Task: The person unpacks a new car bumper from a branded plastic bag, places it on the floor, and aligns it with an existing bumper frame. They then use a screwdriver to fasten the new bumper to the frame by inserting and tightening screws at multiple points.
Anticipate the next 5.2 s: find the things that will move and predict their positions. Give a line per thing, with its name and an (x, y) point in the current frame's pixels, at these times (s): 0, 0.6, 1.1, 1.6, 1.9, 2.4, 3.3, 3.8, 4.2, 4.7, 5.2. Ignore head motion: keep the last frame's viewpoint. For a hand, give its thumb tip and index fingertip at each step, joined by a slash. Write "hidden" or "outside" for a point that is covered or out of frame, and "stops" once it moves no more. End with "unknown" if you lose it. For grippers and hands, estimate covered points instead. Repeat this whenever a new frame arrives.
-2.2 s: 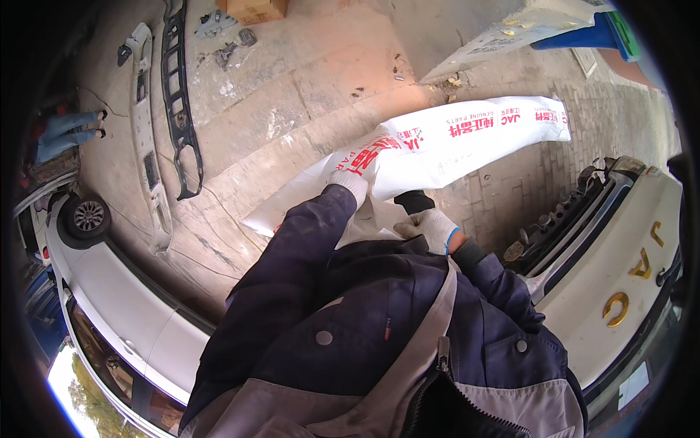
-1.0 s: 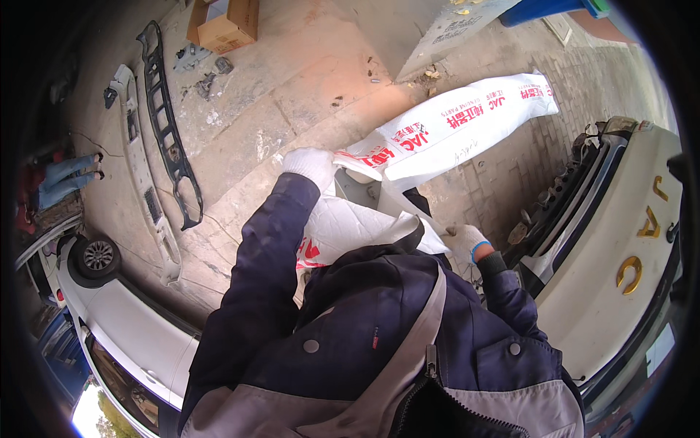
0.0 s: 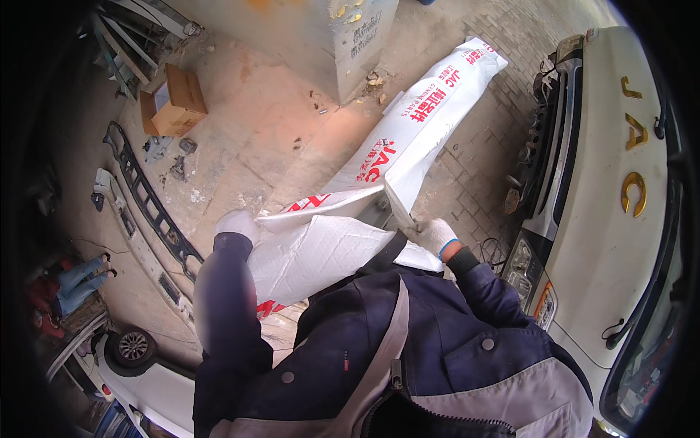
white plastic bag with red JAC lettering: (370, 181) (365, 167) (344, 167) (351, 167) (346, 173) (357, 203) (344, 176) (394, 183) (377, 156) (354, 159) (353, 166)
new gray car bumper with mesh grilles: (372, 211) hidden hidden hidden (337, 216) (351, 185) (315, 218) (309, 239) (334, 232) (320, 235) (306, 238)
left hand: (261, 221)/(249, 218) (338, 191)/(335, 191) (331, 196)/(326, 194) (339, 197)/(330, 193) (328, 194)/(315, 192) (316, 177)/(306, 176) (248, 197)/(237, 201) (363, 192)/(352, 161) (361, 180)/(358, 180) (364, 183)/(357, 183) (327, 187)/(314, 187)
right hand: (406, 232)/(416, 234) (372, 242)/(365, 240) (327, 213)/(341, 215) (318, 225)/(325, 228) (372, 227)/(376, 233) (428, 252)/(429, 250) (427, 238)/(432, 251) (394, 252)/(392, 249) (393, 195)/(402, 205) (382, 188)/(384, 188) (428, 234)/(431, 247)

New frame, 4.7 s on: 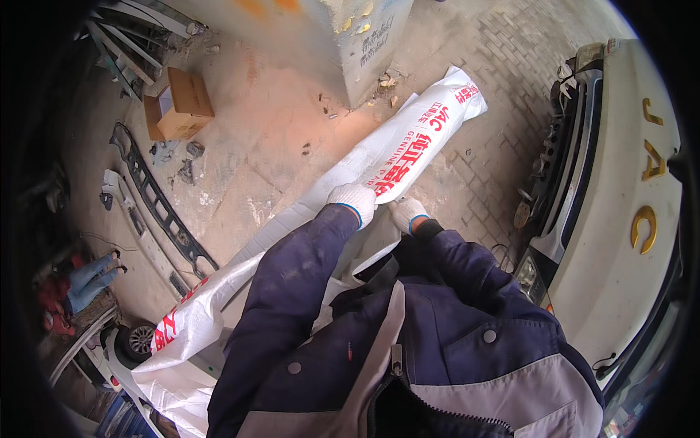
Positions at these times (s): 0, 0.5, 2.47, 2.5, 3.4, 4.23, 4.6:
white plastic bag with red JAC lettering: (361, 177) (359, 186) (234, 336) (233, 338) (234, 404) (188, 367) (188, 380)
new gray car bumper with mesh grilles: (325, 256) (312, 258) (263, 348) (262, 350) (249, 397) (195, 366) (169, 344)
left hand: (370, 206)/(363, 204) (332, 211)/(320, 209) (232, 354)/(232, 351) (231, 358)/(231, 356) (238, 410)/(239, 407) (186, 384)/(188, 383) (153, 332)/(144, 328)
right hand: (389, 207)/(391, 205) (432, 254)/(435, 267) (347, 283)/(346, 282) (345, 286)/(345, 284) (262, 331)/(270, 325) (172, 284)/(177, 282) (139, 292)/(141, 292)

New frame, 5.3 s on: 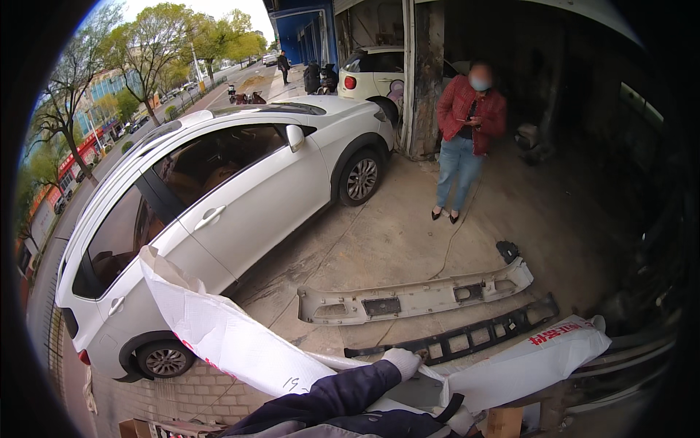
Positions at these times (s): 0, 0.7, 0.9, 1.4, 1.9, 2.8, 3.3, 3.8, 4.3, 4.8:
white plastic bag with red JAC lettering: (301, 370) (448, 328) (462, 305) (468, 283) (465, 251) (493, 236) (490, 229) (475, 210) (475, 203) (491, 206)
new gray car bumper with mesh grilles: (416, 392) (456, 342) (465, 330) (462, 302) (446, 262) (462, 232) (460, 227) (456, 221) (459, 217) (463, 220)
left hand: (415, 369)/(411, 365) (437, 341)/(429, 340) (444, 322)/(439, 320) (446, 290)/(439, 290) (433, 258)/(427, 258) (452, 217)/(444, 215) (446, 213)/(439, 212) (454, 204)/(448, 205) (460, 198)/(455, 200) (446, 186)/(440, 186)
right hand: (430, 405)/(430, 403) (478, 358)/(477, 355) (488, 349)/(487, 345) (489, 323)/(489, 320) (475, 275)/(477, 271) (478, 253)/(478, 249) (478, 240)/(476, 241) (476, 243)/(479, 250) (476, 218)/(477, 228) (502, 264)/(502, 272)

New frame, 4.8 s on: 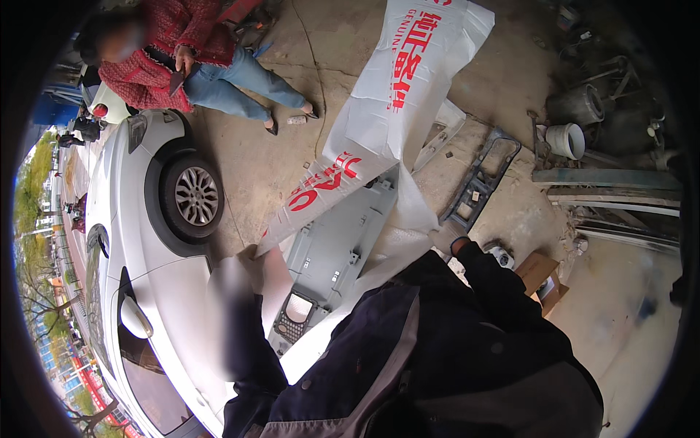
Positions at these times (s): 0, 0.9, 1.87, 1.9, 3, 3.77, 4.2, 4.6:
white plastic bag with red JAC lettering: (350, 164) (379, 184) (385, 146) (379, 146) (380, 117) (360, 118) (360, 114) (363, 123)
new gray car bumper with mesh grilles: (330, 252) (330, 269) (347, 240) (344, 235) (339, 233) (316, 247) (344, 220) (324, 246)
left hand: (264, 251)/(259, 255) (263, 266)/(263, 259) (328, 188)/(326, 186) (315, 180)/(314, 179) (367, 150)/(363, 147) (266, 123)/(263, 122) (318, 134)/(308, 135) (308, 137)/(299, 139)
right hand: (428, 230)/(434, 230) (401, 210)/(400, 203) (391, 231)/(405, 231) (401, 234)/(416, 235) (395, 231)/(408, 228) (463, 205)/(465, 206) (385, 148)/(402, 135) (392, 159)/(401, 166)

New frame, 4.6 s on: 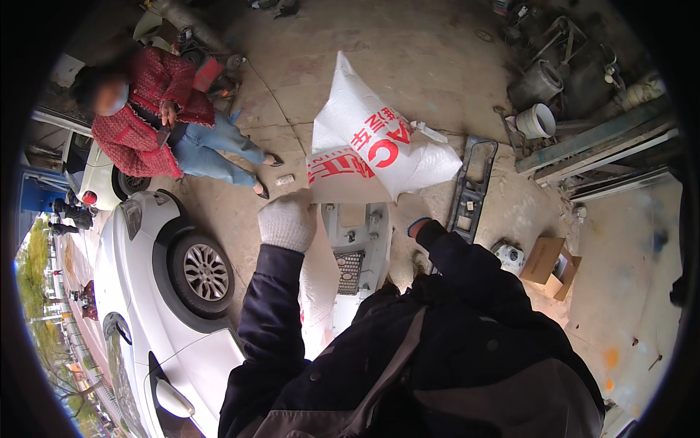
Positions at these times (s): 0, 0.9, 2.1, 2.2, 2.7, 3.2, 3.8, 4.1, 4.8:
white plastic bag with red JAC lettering: (355, 175) (350, 171) (324, 231) (323, 230) (342, 264) (364, 256) (386, 234) (397, 244) (398, 235)
new gray car bumper with mesh grilles: (350, 296) (361, 265) (357, 285) (358, 281) (378, 256) (390, 247) (419, 234) (429, 229) hidden
left hand: (313, 202)/(305, 206) (301, 175)/(299, 176) (320, 174)/(305, 173) (309, 175)/(297, 169) (386, 197)/(377, 193) (390, 215)/(381, 209) (340, 182)/(336, 194) (366, 301)/(359, 311) (342, 301)/(344, 310)
right hand: (389, 200)/(398, 204) (448, 205)/(454, 206) (389, 185)/(388, 175) (398, 187)/(399, 182) (392, 198)/(399, 197) (406, 217)/(416, 214) (458, 186)/(462, 191) (462, 191)/(465, 196) (458, 204)/(460, 204)

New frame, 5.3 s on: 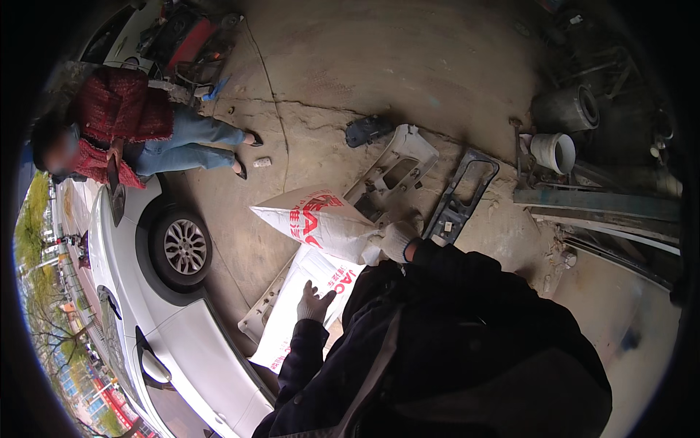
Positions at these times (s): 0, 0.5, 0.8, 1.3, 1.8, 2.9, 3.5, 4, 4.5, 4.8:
white plastic bag with red JAC lettering: (323, 257) (310, 257) (309, 257) (310, 267) (305, 274) (388, 251) (397, 209) (362, 166) (368, 168) (369, 176)
new gray car bumper with mesh grilles: hidden hidden hidden (304, 298) (307, 309) (407, 272) (420, 230) (386, 223) stops
left hand: (334, 294)/(307, 284) (329, 282)/(316, 279) (320, 293)/(312, 295) (350, 281)/(346, 287) (353, 201)/(355, 201) (461, 123)/(457, 129) (463, 84)/(464, 91) (455, 67)/(451, 73) (523, 109)/(522, 114) (528, 111)/(525, 115)
right hand: (372, 243)/(378, 240) (354, 237)/(367, 236) (348, 228)/(358, 225) (346, 209)/(359, 203) (365, 197)/(377, 189) (450, 161)/(414, 183) (441, 120)/(420, 134) (387, 47)/(386, 53) (375, 49)/(374, 47) (371, 62)/(366, 60)

